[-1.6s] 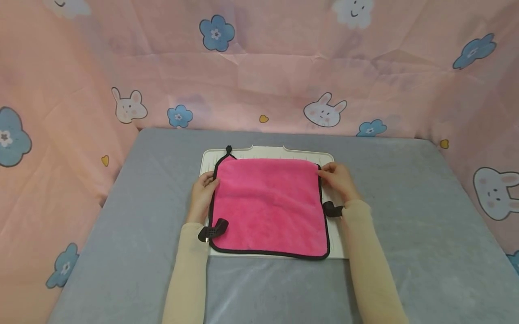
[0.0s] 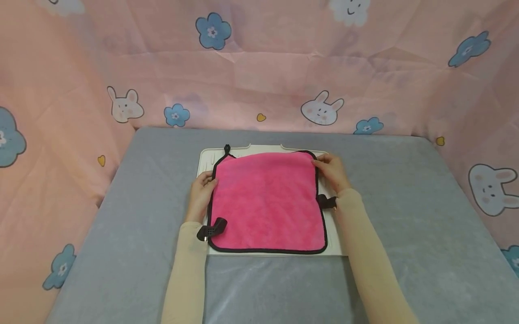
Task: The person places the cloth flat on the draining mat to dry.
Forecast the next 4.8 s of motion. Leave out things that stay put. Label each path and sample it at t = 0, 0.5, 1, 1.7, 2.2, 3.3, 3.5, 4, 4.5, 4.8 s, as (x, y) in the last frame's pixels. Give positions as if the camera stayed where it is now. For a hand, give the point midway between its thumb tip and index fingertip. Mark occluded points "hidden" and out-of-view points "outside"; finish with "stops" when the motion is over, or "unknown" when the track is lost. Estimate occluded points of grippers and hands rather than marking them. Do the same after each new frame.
left hand: (226, 175) (225, 175) (225, 175) (225, 171) (231, 161) (224, 160) (223, 164) (222, 189) (222, 206) (222, 208)
right hand: (319, 161) (320, 166) (325, 180) (318, 205) (318, 206) (318, 205) (318, 205) (318, 205) (333, 209) (331, 213)

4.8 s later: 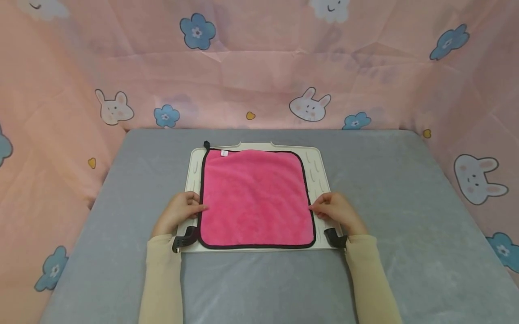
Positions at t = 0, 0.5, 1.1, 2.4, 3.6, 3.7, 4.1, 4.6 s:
right hand: (319, 208) (318, 212) (315, 212) (310, 167) (305, 151) (305, 152) (305, 163) (315, 196)

